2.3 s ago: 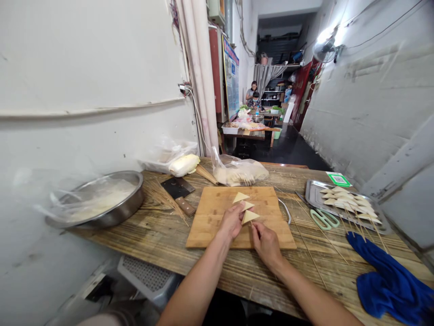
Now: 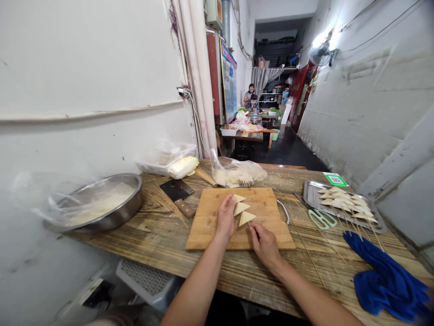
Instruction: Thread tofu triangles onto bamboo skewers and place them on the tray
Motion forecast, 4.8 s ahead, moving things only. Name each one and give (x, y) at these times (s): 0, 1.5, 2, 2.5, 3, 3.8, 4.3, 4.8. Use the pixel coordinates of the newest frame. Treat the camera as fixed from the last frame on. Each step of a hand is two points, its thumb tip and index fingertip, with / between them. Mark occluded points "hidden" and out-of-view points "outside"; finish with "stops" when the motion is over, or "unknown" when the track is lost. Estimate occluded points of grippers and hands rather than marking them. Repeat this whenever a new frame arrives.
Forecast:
bamboo skewer with tofu triangles: (242, 209) (243, 210) (243, 212) (243, 211) (243, 211) (244, 212) (322, 183) (332, 197)
left hand: (237, 199)/(238, 196) (237, 199)/(242, 199) (237, 199)/(239, 200) (237, 199)/(239, 197) (234, 199)/(234, 194) (231, 199)/(231, 195) (229, 201)/(223, 195) (230, 205)/(227, 198)
right hand: (252, 228)/(247, 226) (253, 229)/(248, 229) (251, 230)/(247, 230) (251, 230)/(247, 230) (252, 229)/(246, 229) (253, 230)/(247, 231) (328, 199)/(325, 204) (328, 207)/(333, 205)

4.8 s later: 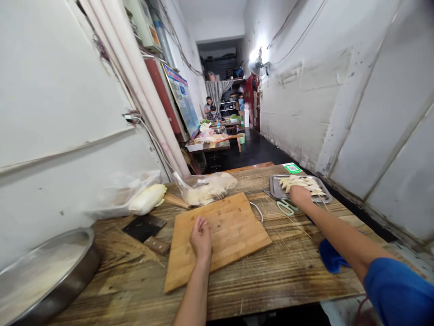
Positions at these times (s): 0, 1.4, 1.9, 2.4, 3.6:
clear plastic bag of tofu: (207, 189) (209, 178) (213, 180) (219, 180) (206, 187)
stack of tofu slabs: hidden hidden hidden (218, 181) (195, 217)
right hand: (289, 194)/(292, 190) (228, 166)/(224, 170) (234, 173)/(230, 177) (241, 176)/(238, 179) (257, 200)/(255, 194)

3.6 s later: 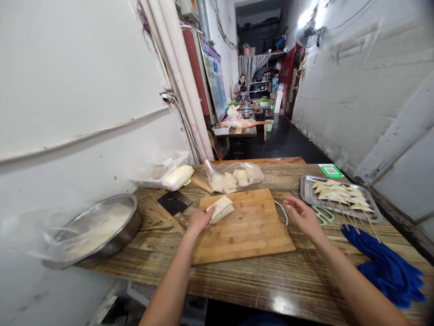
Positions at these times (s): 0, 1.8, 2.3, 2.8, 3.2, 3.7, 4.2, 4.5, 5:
cleaver with wooden handle: (176, 206) (184, 202) (251, 193) (310, 228) (308, 233) (288, 228) (270, 227) (270, 227) (298, 235)
tofu slab: hidden hidden hidden hidden (229, 204) (260, 227) (250, 228) (249, 225) (253, 222)
left hand: (215, 205)/(212, 211) outside unknown
right hand: (287, 205)/(285, 198) (172, 215)/(178, 214) (252, 225)/(256, 234) (315, 253)/(319, 270) (319, 256)/(325, 276) (309, 248)/(311, 255) (290, 237)/(294, 241) (289, 235)/(292, 238) (321, 244)/(325, 251)

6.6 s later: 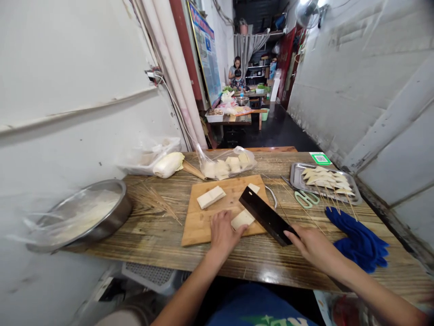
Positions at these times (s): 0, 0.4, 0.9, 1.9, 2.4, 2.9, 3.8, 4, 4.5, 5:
cleaver with wooden handle: (269, 216) (275, 211) (257, 226) (257, 227) (291, 221) (300, 223) (293, 223) (286, 222) (278, 218) (261, 211)
tofu slab: (243, 219) (247, 214) (233, 226) (220, 224) (239, 215) (241, 218) (236, 186) stops
tofu slab: hidden hidden hidden hidden hidden hidden hidden (213, 189) (196, 180) (233, 211)
left hand: (243, 221)/(234, 211) (237, 222)/(238, 218) (226, 237)/(234, 227) (213, 233)/(219, 222) (232, 219)/(242, 209) (237, 229)/(245, 215) unknown
right hand: (287, 231)/(288, 237) (293, 227)/(293, 235) (278, 236)/(280, 243) (278, 233)/(281, 239) (307, 235)/(310, 245) (316, 242)/(320, 255) (307, 243)/(311, 256) (299, 241)/(305, 253) (293, 237)/(298, 248) (279, 225)/(280, 232)

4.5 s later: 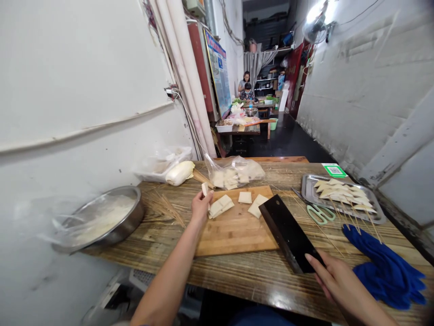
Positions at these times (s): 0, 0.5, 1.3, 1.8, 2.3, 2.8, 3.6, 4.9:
cleaver with wooden handle: (289, 235) (270, 226) (256, 228) (269, 234) (296, 248) (296, 249) (258, 236) (268, 244)
tofu slab: (205, 190) (242, 224) (239, 229) (239, 225) (240, 223) (242, 217) hidden (241, 218)
left hand: (214, 192)/(211, 189) (248, 235)/(239, 217) (236, 244)/(237, 232) (235, 242)/(235, 226) (228, 223)/(234, 221) (242, 227)/(241, 216) (222, 233)/(216, 221) (211, 239)/(207, 227)
right hand: (306, 257)/(313, 271) (290, 242)/(292, 251) (277, 234)/(283, 239) (293, 244)/(297, 248) (318, 262)/(321, 272) (319, 267)/(319, 273) (275, 246)/(279, 254) (287, 253)/(292, 261)

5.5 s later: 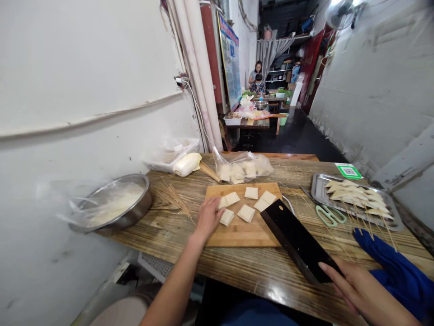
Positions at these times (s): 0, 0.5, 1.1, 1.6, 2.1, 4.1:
cleaver with wooden handle: (298, 243) (296, 249) (297, 247) (293, 247) (293, 247) (216, 230)
stack of tofu slabs: (229, 200) (229, 200) (229, 200) (229, 195) (225, 194) (214, 197)
tofu slab: hidden (229, 193) hidden hidden hidden (201, 237)
left hand: (225, 210)/(225, 200) (229, 199)/(231, 194) (229, 206)/(228, 197) (228, 202)/(221, 195) (225, 203)/(220, 199) (203, 241)/(202, 235)
right hand: (323, 263)/(316, 274) (319, 273)/(316, 281) (320, 272)/(319, 286) (316, 271)/(314, 281) (316, 271)/(314, 281) (231, 235)/(239, 239)

